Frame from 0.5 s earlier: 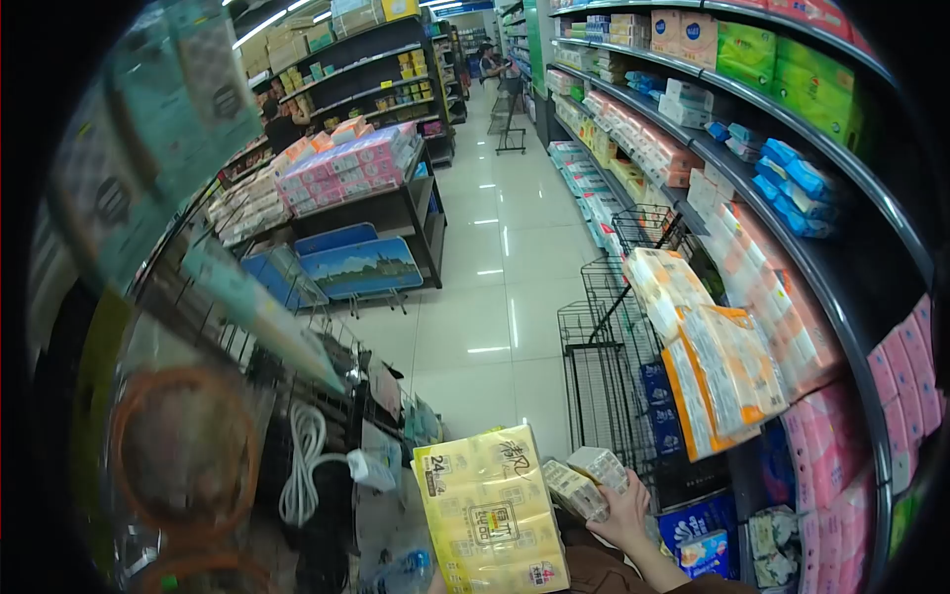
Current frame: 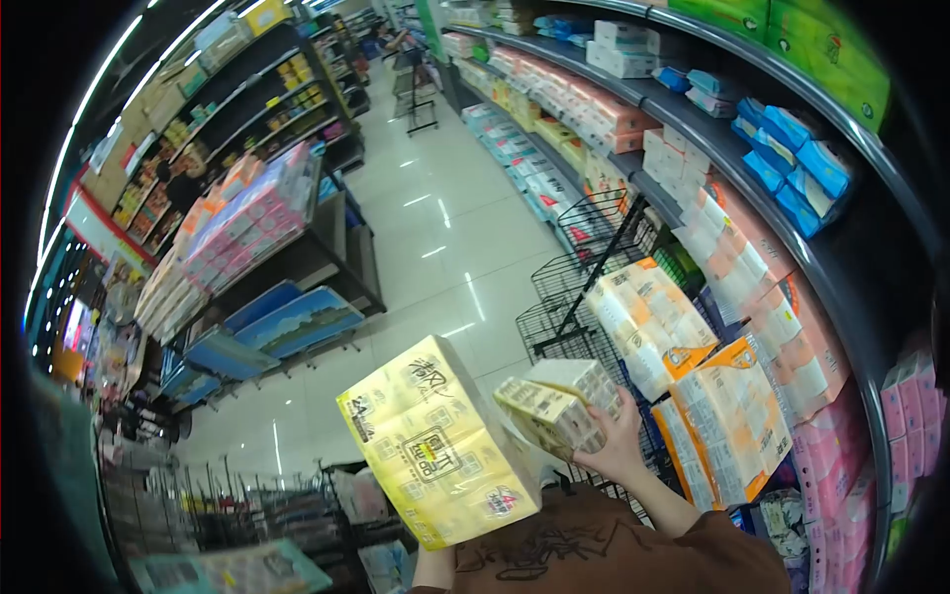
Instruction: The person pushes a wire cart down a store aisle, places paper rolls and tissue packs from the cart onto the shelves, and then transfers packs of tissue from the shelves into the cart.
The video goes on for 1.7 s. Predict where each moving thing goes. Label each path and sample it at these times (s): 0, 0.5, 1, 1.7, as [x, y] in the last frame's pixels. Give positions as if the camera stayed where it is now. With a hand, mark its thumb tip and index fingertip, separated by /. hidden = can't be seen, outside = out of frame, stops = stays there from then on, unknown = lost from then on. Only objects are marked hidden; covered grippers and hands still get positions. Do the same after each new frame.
yellow tissue packs with 24 label: [436, 444] [437, 304] [423, 231] [505, 177]
pair of yellow and white tissue packs: [557, 405] [594, 201] [591, 191] [580, 147]
left hand: [442, 473]/[453, 462] [429, 326]/[442, 327] [412, 252]/[423, 259] [508, 186]/[518, 198]
right hand: [579, 453]/[593, 412] [600, 240]/[624, 207] [566, 225]/[565, 211] [494, 169]/[522, 170]

